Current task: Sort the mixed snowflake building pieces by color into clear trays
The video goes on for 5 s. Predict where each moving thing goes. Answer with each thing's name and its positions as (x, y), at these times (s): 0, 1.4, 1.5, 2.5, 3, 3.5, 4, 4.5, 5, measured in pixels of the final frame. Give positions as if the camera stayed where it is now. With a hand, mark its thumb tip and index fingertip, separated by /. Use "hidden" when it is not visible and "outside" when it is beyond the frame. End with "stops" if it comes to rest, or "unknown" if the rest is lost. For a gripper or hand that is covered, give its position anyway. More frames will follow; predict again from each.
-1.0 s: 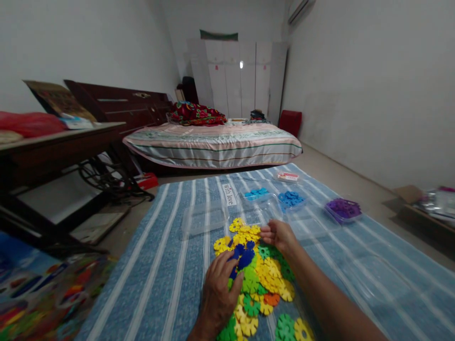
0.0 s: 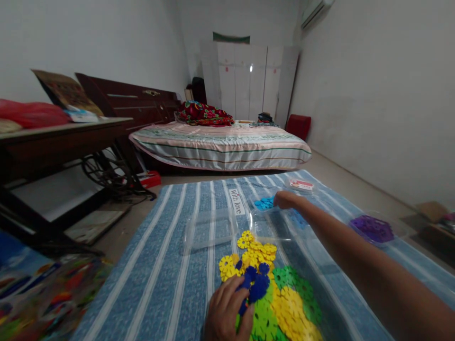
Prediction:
clear plastic tray: (264, 202) (266, 301) (261, 300) (274, 189) (266, 190) (283, 228) (265, 191) (266, 196) (266, 196)
clear plastic tray: (299, 219) (299, 219) (299, 219) (299, 219) (299, 219) (299, 219) (299, 219) (307, 211) (311, 196)
light blue snowflake pieces: (264, 204) (260, 296) (260, 295) stops
blue snowflake pieces: (299, 219) (299, 219) (299, 219) (299, 219) (299, 219) (299, 219) (299, 219) (306, 210) (311, 195)
left hand: (245, 307)/(247, 294) (243, 299)/(242, 275) (244, 301)/(243, 275) (249, 303)/(245, 280) stops
right hand: (272, 206)/(273, 203) outside (289, 339)/outside (294, 185)/(296, 190) (282, 195)/(284, 199) (304, 241)/(316, 248) (279, 190)/(276, 190) (323, 200)/(322, 196) (333, 191)/(331, 195)

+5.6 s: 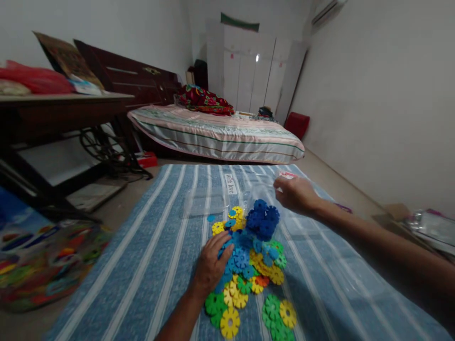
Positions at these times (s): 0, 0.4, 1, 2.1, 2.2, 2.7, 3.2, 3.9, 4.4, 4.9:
clear plastic tray: (264, 207) (240, 216) (242, 215) (300, 191) (303, 191) (289, 196) stops
clear plastic tray: (342, 209) (342, 209) (342, 209) (342, 209) (342, 209) (336, 211) (344, 194) (251, 213) (242, 220) (249, 208)
blue snowflake pieces: (262, 220) (241, 241) (237, 247) stops
purple building pieces: (342, 207) (342, 207) (342, 207) (342, 207) (342, 207) (337, 208) (344, 194) (246, 217) (240, 241) (236, 250)
left hand: (230, 247)/(232, 238) (229, 246)/(229, 235) (228, 246)/(226, 231) (226, 246)/(224, 239) (226, 246)/(224, 238) (225, 244)/(223, 238) (226, 243)/(224, 237) (226, 244)/(227, 233) (221, 244)/(218, 227) (223, 243)/(221, 227)
right hand: (279, 191)/(278, 190) (251, 209)/(255, 217) (257, 211)/(259, 220) (320, 184)/(323, 188) (328, 188)/(330, 191) (348, 212)/(350, 216) (355, 188)/(354, 193) (271, 206)/(264, 192) (262, 212)/(254, 199) (271, 203)/(266, 190)

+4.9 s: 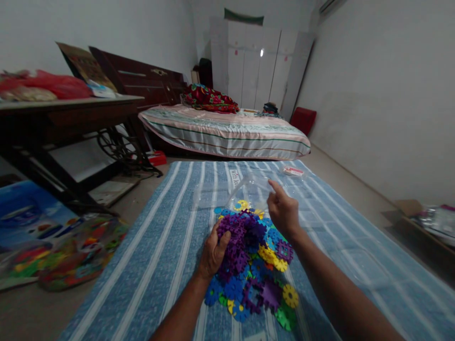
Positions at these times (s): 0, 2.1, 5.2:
clear plastic tray: (250, 196) (346, 220) (339, 205)
right hand: (273, 194)/(268, 183) (367, 216)/(369, 224) (354, 206)/(359, 210)

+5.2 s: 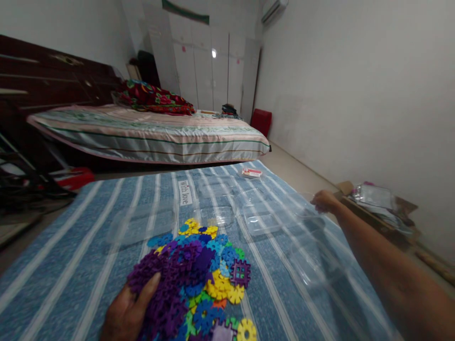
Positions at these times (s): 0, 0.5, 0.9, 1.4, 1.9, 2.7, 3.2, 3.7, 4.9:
clear plastic tray: (296, 205) (292, 205) (289, 206) (284, 208) (279, 208) (279, 208) (278, 205) hidden (273, 206)

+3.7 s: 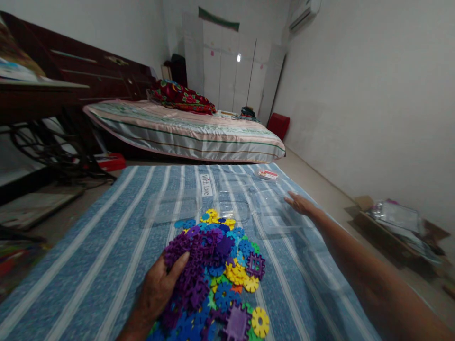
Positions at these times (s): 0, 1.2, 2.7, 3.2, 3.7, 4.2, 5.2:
clear plastic tray: hidden (288, 207) (295, 215) stops
purple building pieces: (197, 261) (197, 261) (201, 265) (203, 265) (209, 257) (218, 247) hidden
pile of mixed snowflake pieces: (213, 282) (213, 282) (215, 290) (213, 294) (214, 299) (213, 299) (211, 294)
left hand: (186, 254)/(184, 252) (187, 253)/(185, 254) (190, 260)/(188, 249) (205, 261)/(193, 238) (218, 252)/(207, 224) (211, 261)/(208, 230) (217, 234)/(209, 228)

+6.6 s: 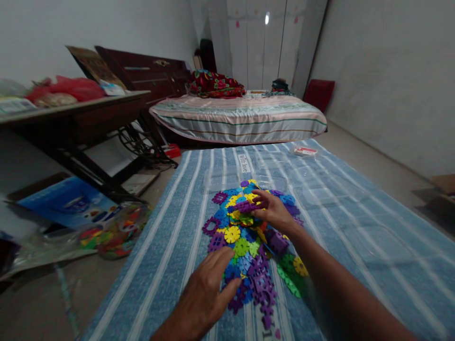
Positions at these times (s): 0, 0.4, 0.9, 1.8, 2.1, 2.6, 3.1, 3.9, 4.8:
pile of mixed snowflake pieces: (251, 242) (252, 240) (253, 238) (256, 237) (257, 236) (262, 238) (262, 241) stops
left hand: (234, 282)/(238, 254) (235, 293)/(231, 257) (239, 280)/(233, 246) (258, 232)/(240, 211) (274, 234)/(260, 209) (238, 222)/(233, 212) (254, 228)/(244, 210) (236, 200)/(233, 198) (266, 209)/(253, 214)
right hand: (253, 213)/(250, 194) (271, 193)/(273, 195) (254, 192)/(261, 187) (237, 202)/(241, 211) (251, 207)/(256, 216) (293, 201)/(297, 204) (266, 205)/(269, 207) (283, 209)/(281, 202) (277, 233)/(276, 229)

